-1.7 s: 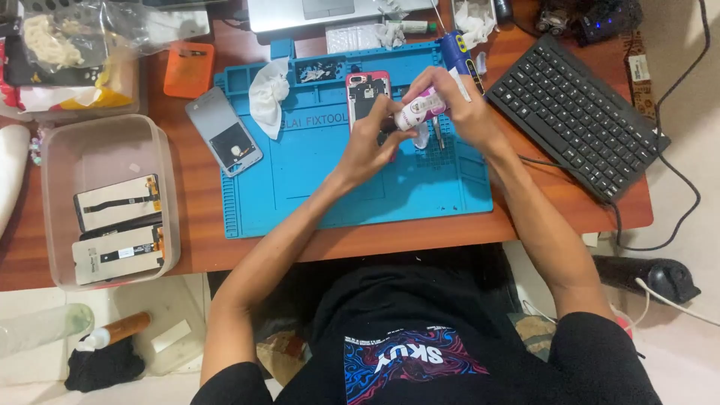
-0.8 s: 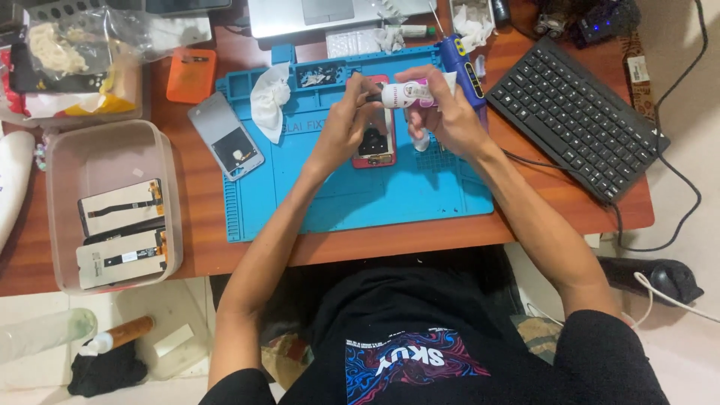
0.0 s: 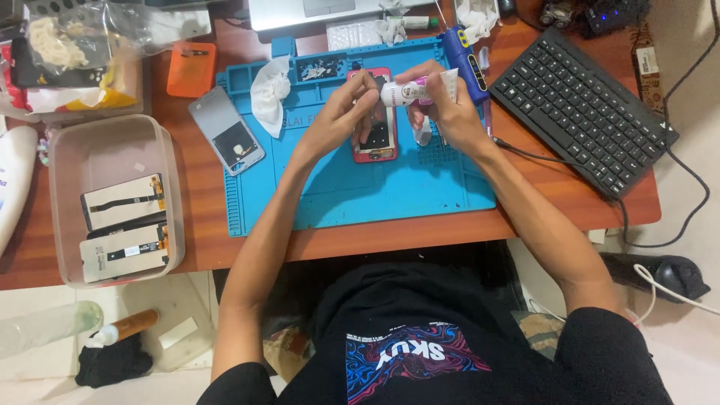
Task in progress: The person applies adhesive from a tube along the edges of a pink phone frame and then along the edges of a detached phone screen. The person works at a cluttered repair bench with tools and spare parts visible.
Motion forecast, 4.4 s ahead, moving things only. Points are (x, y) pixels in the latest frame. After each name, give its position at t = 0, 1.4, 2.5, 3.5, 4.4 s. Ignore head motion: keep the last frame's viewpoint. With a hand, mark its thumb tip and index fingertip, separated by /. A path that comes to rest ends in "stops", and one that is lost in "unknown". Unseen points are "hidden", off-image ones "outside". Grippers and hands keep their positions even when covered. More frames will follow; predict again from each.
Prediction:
white and purple adhesive tube: (417, 90) (449, 111) (407, 65) (440, 43) (426, 62)
pink phone frame: (374, 116) (374, 116) (374, 116) (374, 116) (368, 101)
left hand: (378, 96)/(376, 105) (421, 133)/(422, 150) (384, 93)/(372, 95) (343, 88)/(332, 82) (363, 85)/(389, 79)
right hand: (430, 80)/(397, 85) (512, 40)/(482, 90) outside/(434, 34) outside/(475, 11) outside/(454, 30)

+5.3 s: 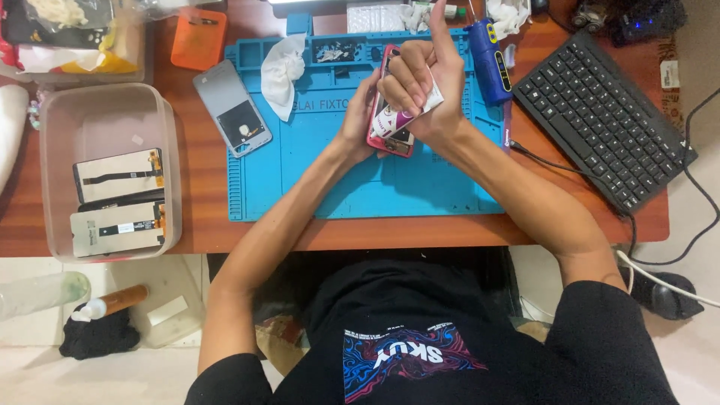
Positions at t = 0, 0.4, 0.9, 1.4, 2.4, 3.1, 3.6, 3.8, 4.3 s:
white and purple adhesive tube: (403, 113) (402, 114) (402, 113) (400, 112) (402, 107) (427, 72) (458, 40) (456, 41) (453, 45)
pink phone frame: (395, 101) (395, 102) (395, 102) (395, 103) (396, 106) (402, 102) (422, 113) stops
left hand: (380, 71)/(407, 95) (383, 70)/(413, 94) (381, 70)/(412, 102) (382, 72)/(407, 111) (382, 74)/(407, 101) (382, 73)/(419, 76) (402, 89)/(425, 63) (401, 89)/(426, 68) (401, 88)/(427, 70)
right hand: (438, 11)/(429, 91) (432, 11)/(426, 94) (431, 12)/(426, 91) (429, 12)/(426, 92) (433, 10)/(428, 84) outside/(463, 41) outside/(498, 27) outside/(496, 26) outside/(490, 30)

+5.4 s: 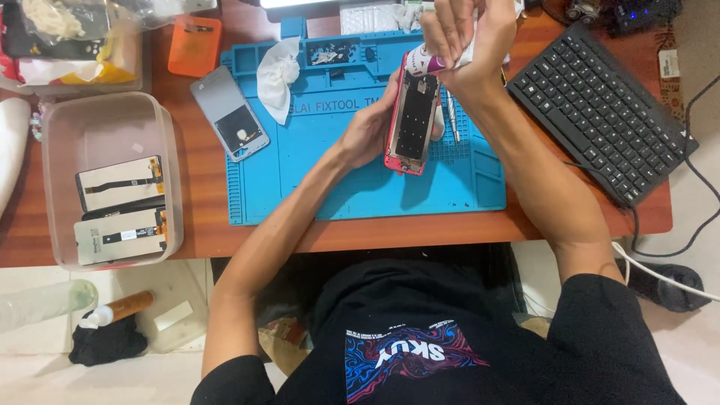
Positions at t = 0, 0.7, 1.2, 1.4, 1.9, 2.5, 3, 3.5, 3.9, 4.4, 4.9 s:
white and purple adhesive tube: (436, 58) (428, 70) (425, 78) (424, 80) (417, 90) (408, 104) (402, 114) (397, 124) (394, 132) (392, 138) (392, 139)
pink phone frame: (413, 115) (409, 113) (407, 113) (406, 113) (403, 113) (401, 110) (398, 105) (395, 102) (394, 101) (391, 98) (387, 94)
left hand: (396, 87)/(416, 61) (391, 85)/(412, 59) (391, 84)/(414, 60) (389, 81)/(417, 62) (387, 82)/(416, 65) (385, 77)/(420, 77) (381, 78)/(405, 65) (377, 74)/(411, 81) (380, 70)/(416, 89) (377, 68)/(410, 88) (370, 65)/(404, 75)
right hand: outside/(468, 37) outside/(454, 50) (455, 0)/(441, 56) outside/(448, 62) outside/(440, 74) (440, 7)/(435, 88) (432, 18)/(427, 102) (425, 26)/(424, 113) (417, 31)/(418, 120) (413, 34)/(414, 125) (412, 38)/(413, 126)

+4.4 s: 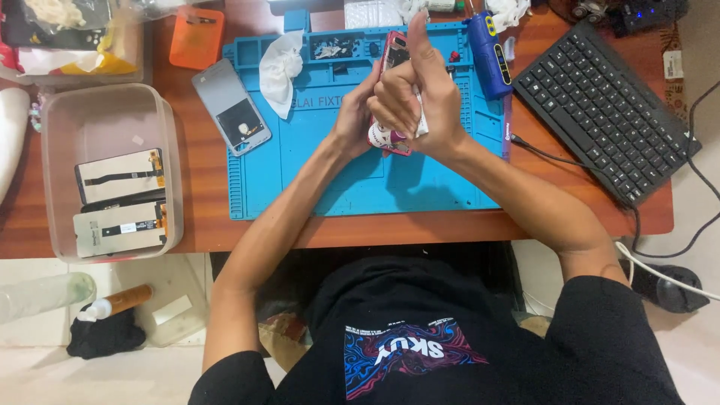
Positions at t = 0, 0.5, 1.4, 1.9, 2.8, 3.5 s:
pink phone frame: (395, 93) (390, 89) (383, 83) (380, 82) (378, 79) (373, 75)
left hand: (381, 62)/(414, 84) (374, 59)/(408, 70) (360, 54)/(402, 56) (357, 54)/(398, 55) (357, 51)/(399, 60) (350, 46)/(395, 50)

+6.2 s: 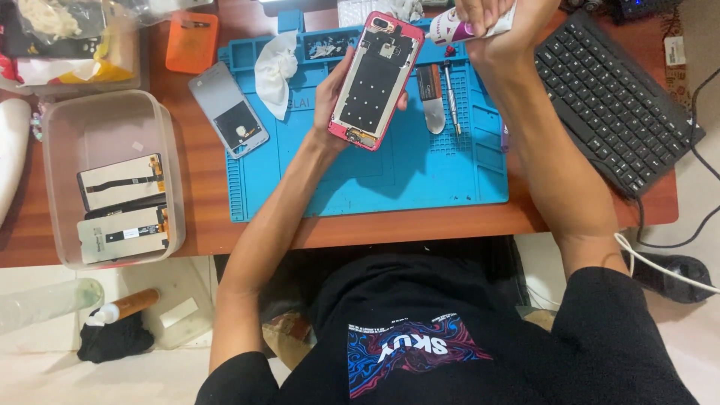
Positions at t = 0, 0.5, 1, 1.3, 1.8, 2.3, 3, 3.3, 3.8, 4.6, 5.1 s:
white and purple adhesive tube: hidden (459, 31) (453, 41) (448, 45) (442, 53) (436, 60) (425, 74) (420, 81) (415, 89) (403, 109) (397, 120)
pink phone frame: (376, 81) (373, 79) (373, 80) (371, 79) (369, 78) (366, 77) (364, 75) stops
left hand: (350, 50)/(400, 62) (349, 50)/(398, 58) (349, 51)/(404, 68) (347, 51)/(405, 71) (346, 50)/(403, 73) (344, 48)/(393, 59) (346, 57)/(373, 47) (338, 54)/(375, 56) (336, 51)/(377, 57) (336, 49)/(370, 46) (335, 49)/(367, 43)

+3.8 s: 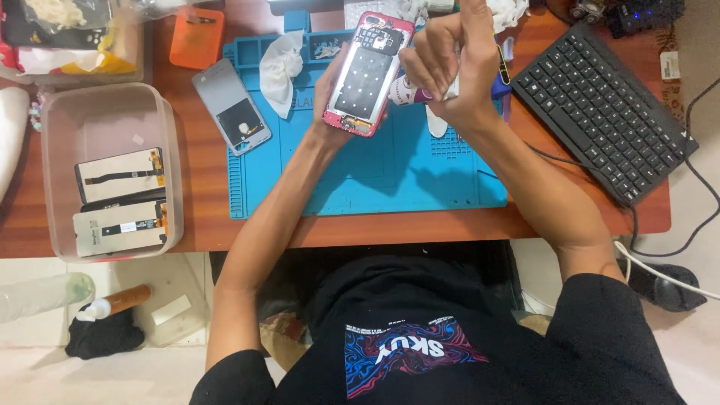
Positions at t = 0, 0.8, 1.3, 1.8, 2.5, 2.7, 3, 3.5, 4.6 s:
white and purple adhesive tube: (422, 91) (410, 110) (404, 120) (415, 107) (456, 50) (466, 37) (462, 42) (453, 50) (442, 66)
pink phone frame: (367, 74) (365, 73) (365, 73) (369, 76) (381, 82) stops
left hand: (342, 51)/(382, 59) (342, 49)/(376, 48) (341, 49)/(373, 45) (350, 58)/(375, 48) (357, 51)/(405, 66) stops
right hand: outside/(453, 75) (453, 14)/(438, 96) (444, 19)/(434, 111) (467, 10)/(444, 89) unknown

